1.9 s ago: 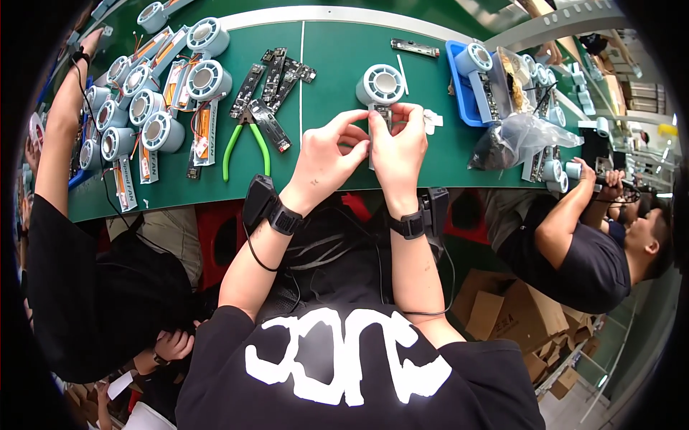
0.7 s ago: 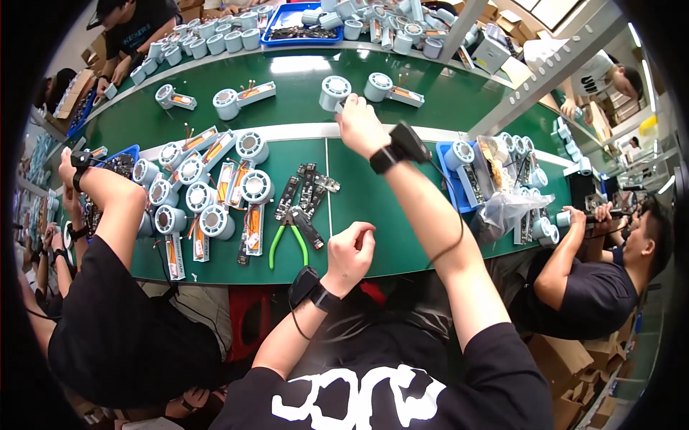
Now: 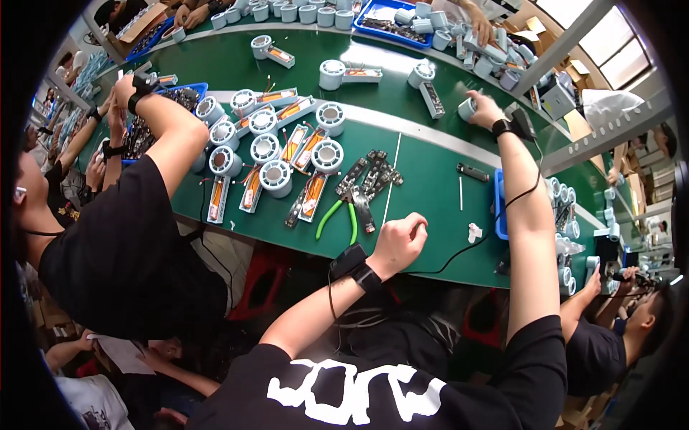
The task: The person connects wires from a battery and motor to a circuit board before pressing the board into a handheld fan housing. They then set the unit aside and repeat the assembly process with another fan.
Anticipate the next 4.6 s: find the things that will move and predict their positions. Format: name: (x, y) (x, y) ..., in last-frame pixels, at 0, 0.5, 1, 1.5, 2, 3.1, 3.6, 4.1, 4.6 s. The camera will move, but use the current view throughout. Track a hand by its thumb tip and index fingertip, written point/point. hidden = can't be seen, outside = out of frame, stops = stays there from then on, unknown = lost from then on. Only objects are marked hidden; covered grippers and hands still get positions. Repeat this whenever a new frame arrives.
light blue handheld fan: (472, 110) (430, 203) (424, 205) stops
narrow black circuit board: (363, 211) (375, 223) (386, 235) (392, 254) (396, 258) (405, 221) (394, 212) stops
left hand: (423, 222)/(424, 221) (383, 224)/(375, 211) (412, 249)/(412, 231) (416, 259)/(418, 246) (424, 259)/(422, 248) (437, 226)/(434, 219) (427, 210)/(435, 198) stops
right hand: (469, 116)/(468, 98) (428, 186)/(451, 182) (441, 246)/(446, 236) (428, 263)/(427, 253) (433, 256)/(430, 246) (450, 221)/(449, 212) (445, 212)/(444, 203) stops

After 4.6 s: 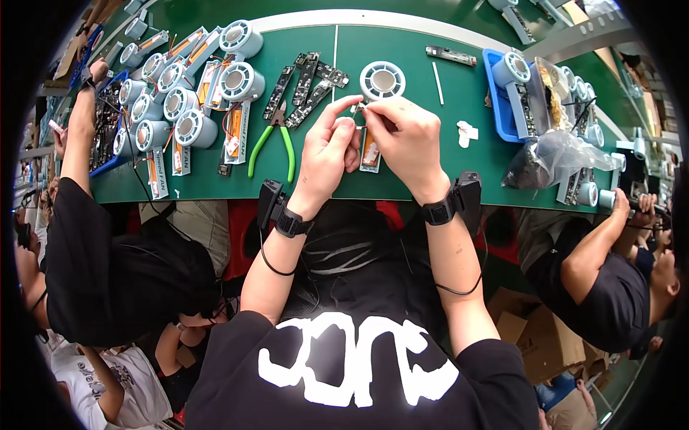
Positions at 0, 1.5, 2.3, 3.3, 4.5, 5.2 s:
narrow black circuit board: (353, 120) (349, 133) (419, 103) (422, 139) (412, 132) (430, 129)
left hand: (349, 119)/(361, 100) (344, 118)/(357, 102) (393, 128)/(400, 114) (407, 115)/(408, 107) (393, 123)/(394, 114) (367, 120)/(364, 104)
right hand: (368, 112)/(369, 107) (403, 130)/(414, 106) (415, 97)/(405, 69) (422, 128)/(415, 104) (410, 137)/(403, 111) (430, 117)/(417, 97)

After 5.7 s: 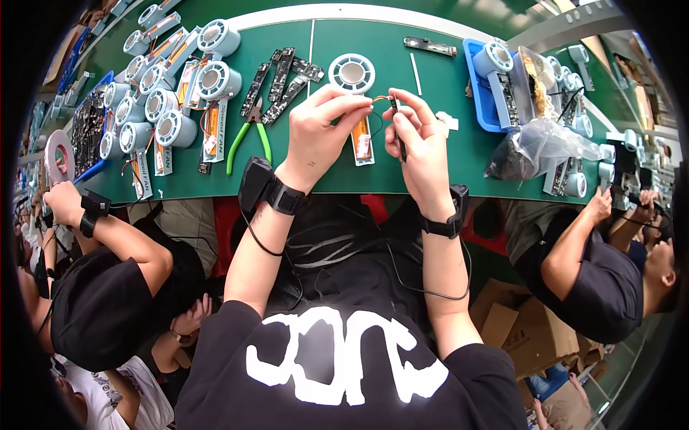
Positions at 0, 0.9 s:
right hand: (395, 115)/(391, 89) (386, 125)/(387, 99)

